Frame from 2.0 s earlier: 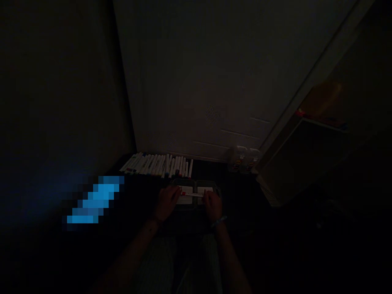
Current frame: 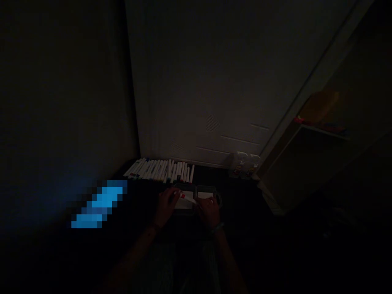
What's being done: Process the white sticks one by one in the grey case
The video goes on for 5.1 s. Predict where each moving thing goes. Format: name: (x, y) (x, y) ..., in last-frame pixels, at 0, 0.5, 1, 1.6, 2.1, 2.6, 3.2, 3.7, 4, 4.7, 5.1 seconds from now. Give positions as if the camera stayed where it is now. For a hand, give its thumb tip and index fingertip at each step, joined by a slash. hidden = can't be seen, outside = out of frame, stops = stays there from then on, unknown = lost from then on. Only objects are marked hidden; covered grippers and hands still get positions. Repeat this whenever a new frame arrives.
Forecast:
white marker with red band: (189, 199) (191, 199) (189, 201) (190, 198) (190, 195) (190, 197) (194, 194) (187, 196) (183, 198) (177, 200) (175, 201)
left hand: (179, 194)/(181, 192) (190, 185)/(194, 179) (192, 184)/(194, 181) (191, 184)/(193, 179) (192, 184)/(192, 178) (192, 185)/(193, 178) (187, 184)/(187, 179) (172, 192)/(177, 183) (172, 193)/(177, 186) (175, 196)/(181, 189) (175, 197)/(181, 190)
right hand: (196, 206)/(194, 199) (190, 211)/(192, 206) (186, 221)/(193, 203) (189, 216)/(193, 200) (190, 212)/(187, 206) (188, 217)/(188, 206) (200, 204)/(198, 197) (193, 205)/(192, 197) (188, 210)/(186, 201) (176, 218)/(175, 206) (176, 216)/(172, 207)

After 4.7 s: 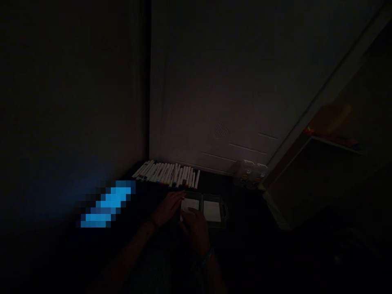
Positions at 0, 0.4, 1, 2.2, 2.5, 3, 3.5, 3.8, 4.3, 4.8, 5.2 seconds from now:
right hand: (181, 224)/(181, 212) (181, 222)/(178, 213) (181, 226)/(177, 220) (185, 222)/(179, 222) (184, 222)/(180, 223) (184, 222)/(180, 224) (184, 222)/(180, 225) (184, 222)/(180, 224) (182, 225)/(179, 217) stops

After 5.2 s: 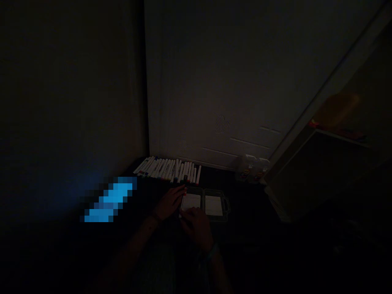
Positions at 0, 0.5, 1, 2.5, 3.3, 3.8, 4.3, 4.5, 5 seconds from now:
white marker with dark band: (141, 166) (141, 166) (141, 166) (141, 166) (163, 172) (178, 176) (187, 190) (194, 195) (194, 207)
right hand: (183, 222)/(180, 211) (184, 220)/(181, 210) (188, 217)/(185, 206) (217, 211)/(220, 202) (219, 208)/(221, 203) (219, 211)/(222, 203) (198, 215)/(198, 201) (194, 217)/(196, 200) (201, 213)/(202, 200)

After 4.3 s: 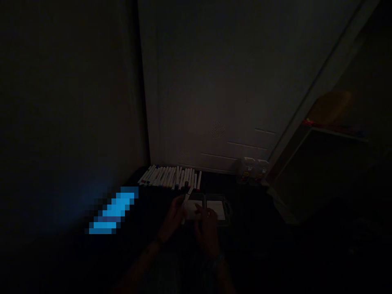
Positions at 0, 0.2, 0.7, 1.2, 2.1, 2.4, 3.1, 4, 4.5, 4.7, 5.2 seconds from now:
white marker with dark band: (187, 196) (194, 201) (195, 213) (196, 213) (196, 216) (194, 220) (190, 220) (187, 212) (193, 211) (193, 210) (188, 206)
open grey plastic case: (204, 210) (204, 210) (204, 210) (204, 210) (204, 210) (204, 210) (204, 210) (204, 210) (204, 210) (205, 210) (195, 215)
left hand: (184, 207)/(186, 200) (187, 209)/(190, 206) (191, 214)/(195, 211) (193, 218)/(196, 210) (184, 215)/(188, 206) (191, 222)/(196, 213) (191, 222)/(190, 208) (181, 213)/(178, 203) (180, 211)/(180, 207) (179, 210)/(180, 206) (174, 210)/(176, 205)
right hand: (200, 221)/(198, 206) (196, 223)/(197, 206) (202, 219)/(203, 205) (202, 219)/(205, 204) (204, 223)/(203, 206) (201, 226)/(200, 206) (193, 231)/(197, 208) (200, 221)/(199, 215) (211, 216)/(209, 210) (212, 217)/(210, 211) (203, 219)/(201, 222)

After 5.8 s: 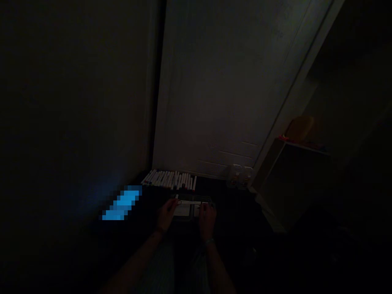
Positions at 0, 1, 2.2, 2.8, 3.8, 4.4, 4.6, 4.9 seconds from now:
right hand: (203, 207)/(201, 206) (203, 207)/(200, 203) (204, 207)/(201, 205) (205, 208)/(202, 201) (204, 208)/(205, 198) (206, 208)/(207, 197) (206, 208)/(206, 197) (205, 208)/(204, 199)

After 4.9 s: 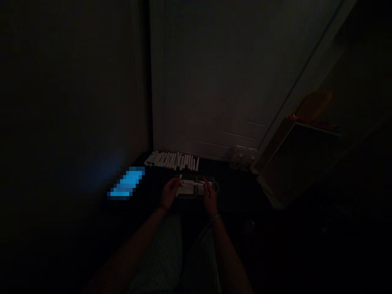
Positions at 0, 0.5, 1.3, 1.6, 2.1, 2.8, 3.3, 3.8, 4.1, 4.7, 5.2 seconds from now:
right hand: (207, 187)/(206, 179) (207, 187)/(204, 181) (208, 186)/(203, 182) (214, 186)/(203, 184) (218, 187)/(204, 184) (213, 186)/(203, 185) (209, 186)/(202, 187) (205, 187)/(201, 190) (209, 186)/(202, 187) (215, 186)/(203, 185) (203, 187)/(200, 184)

